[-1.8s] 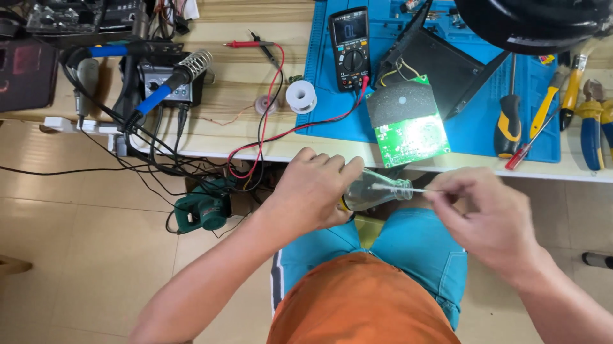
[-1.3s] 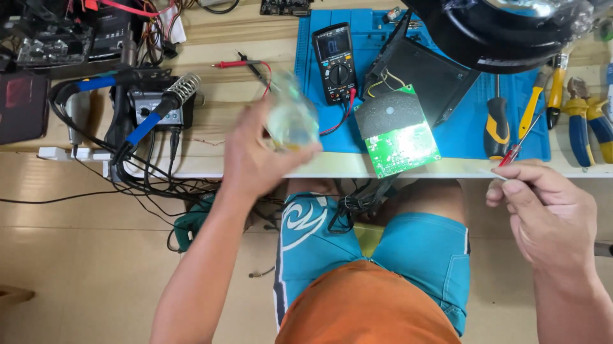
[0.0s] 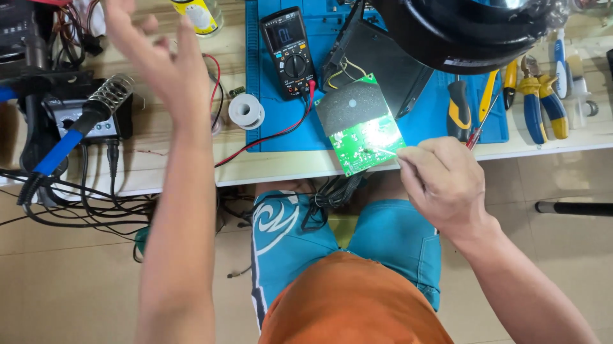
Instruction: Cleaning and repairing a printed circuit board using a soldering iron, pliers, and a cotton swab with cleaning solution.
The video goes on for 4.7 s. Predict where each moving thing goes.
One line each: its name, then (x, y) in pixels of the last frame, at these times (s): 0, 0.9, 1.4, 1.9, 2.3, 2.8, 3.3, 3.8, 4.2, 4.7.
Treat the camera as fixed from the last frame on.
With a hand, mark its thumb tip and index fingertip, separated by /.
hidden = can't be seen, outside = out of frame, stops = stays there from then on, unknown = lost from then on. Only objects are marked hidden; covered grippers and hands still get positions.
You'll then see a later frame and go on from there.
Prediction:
white cotton swab: (385, 151) (384, 154) (381, 143) (384, 150) (379, 156) (379, 162) (375, 155) (377, 147) (373, 151) (377, 153)
left hand: (184, 20)/outside (330, 138)/(316, 128) (336, 144)/(330, 144) (334, 144)/(328, 145) (334, 146)/(327, 145) (335, 148)/(328, 146) stops
right hand: (405, 154)/(403, 152) (403, 153)/(398, 155) (400, 144)/(395, 146) (396, 150)/(396, 155) (393, 159)/(390, 156) (396, 163)/(392, 161) (387, 158)/(387, 155) (393, 147)/(393, 145) (386, 152)/(386, 152) (388, 154)/(385, 153)

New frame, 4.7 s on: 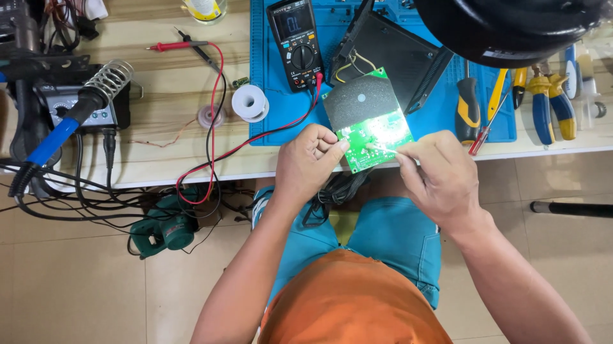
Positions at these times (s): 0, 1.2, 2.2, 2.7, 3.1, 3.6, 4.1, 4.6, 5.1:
white cotton swab: (387, 150) (401, 143) (404, 144) (399, 151) (403, 145) (396, 149) (391, 149) stops
right hand: (399, 152)/(396, 150) (419, 141)/(414, 145) (424, 145)/(418, 146) (417, 148)/(413, 151) (421, 143)/(416, 147) (408, 145)/(408, 150) (406, 149)/(405, 152) (403, 148)/(400, 151) (404, 151)/(398, 150)

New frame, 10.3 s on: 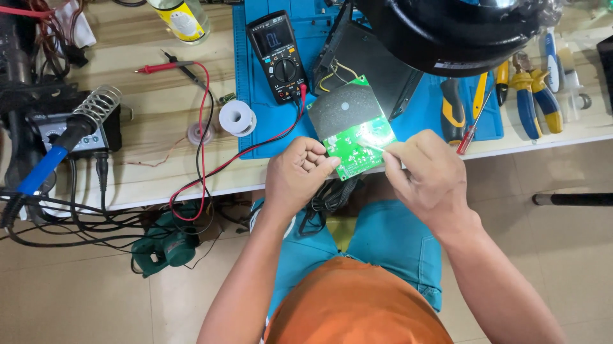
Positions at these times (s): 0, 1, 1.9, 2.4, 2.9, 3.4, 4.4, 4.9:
white cotton swab: (374, 147) (384, 145) (374, 156) (363, 155) (359, 159) (435, 142) hidden hidden
green circuit board with gray foam pad: (351, 127) (353, 127) (352, 127) (351, 127) (351, 127) (351, 129) (352, 137) (347, 150)
right hand: (388, 147)/(389, 154) (402, 144)/(395, 150) (391, 154)/(388, 160) (382, 155)/(377, 161) (379, 158)/(376, 166) (459, 150)/(453, 152) unknown

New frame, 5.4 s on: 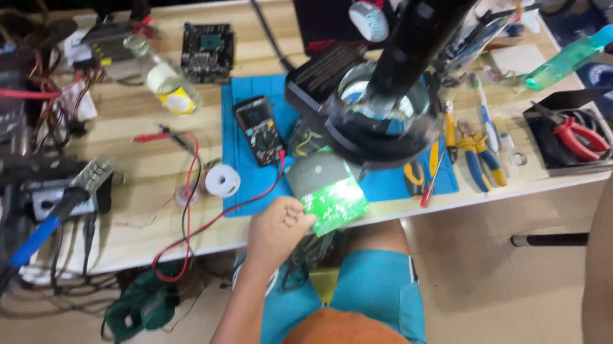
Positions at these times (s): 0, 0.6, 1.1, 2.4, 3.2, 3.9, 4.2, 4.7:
white and green toothbrush: hidden (383, 333) (361, 222) (352, 225) (353, 236) (363, 222) (372, 209) (413, 259)
left hand: (312, 220)/(301, 211) (320, 235)/(289, 189) (326, 233)/(303, 184) (327, 238)/(302, 183) (329, 240)/(303, 184) (327, 237)/(303, 184) (327, 236)/(302, 185) (323, 238)/(305, 192)
right hand: (566, 122)/(567, 89) outside/(369, 307) (389, 236)/(369, 217) (383, 229)/(367, 223) (382, 245)/(361, 230) (396, 223)/(370, 212) (399, 215)/(376, 205) (416, 263)/(414, 252)

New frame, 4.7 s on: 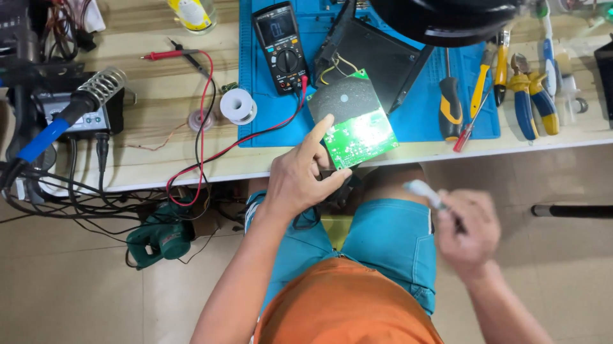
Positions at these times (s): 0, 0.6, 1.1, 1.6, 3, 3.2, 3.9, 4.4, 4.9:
white and green toothbrush: (438, 203) (391, 226) (390, 225) (384, 226) (388, 161) (403, 147) (409, 160) (391, 163) (391, 166)
left hand: (345, 173)/(329, 120) (355, 170)/(363, 141) (356, 171)/(359, 139) (357, 166)/(352, 143) (365, 169)/(352, 119) (366, 168)/(352, 119) stops
right hand: (441, 207)/(440, 196) (398, 232)/(391, 221) (398, 231)/(391, 220) (391, 232)/(386, 222) (409, 168)/(396, 164) (413, 169)/(409, 167) (421, 171)/(411, 166) (408, 171)/(399, 172) (410, 175)/(400, 171)

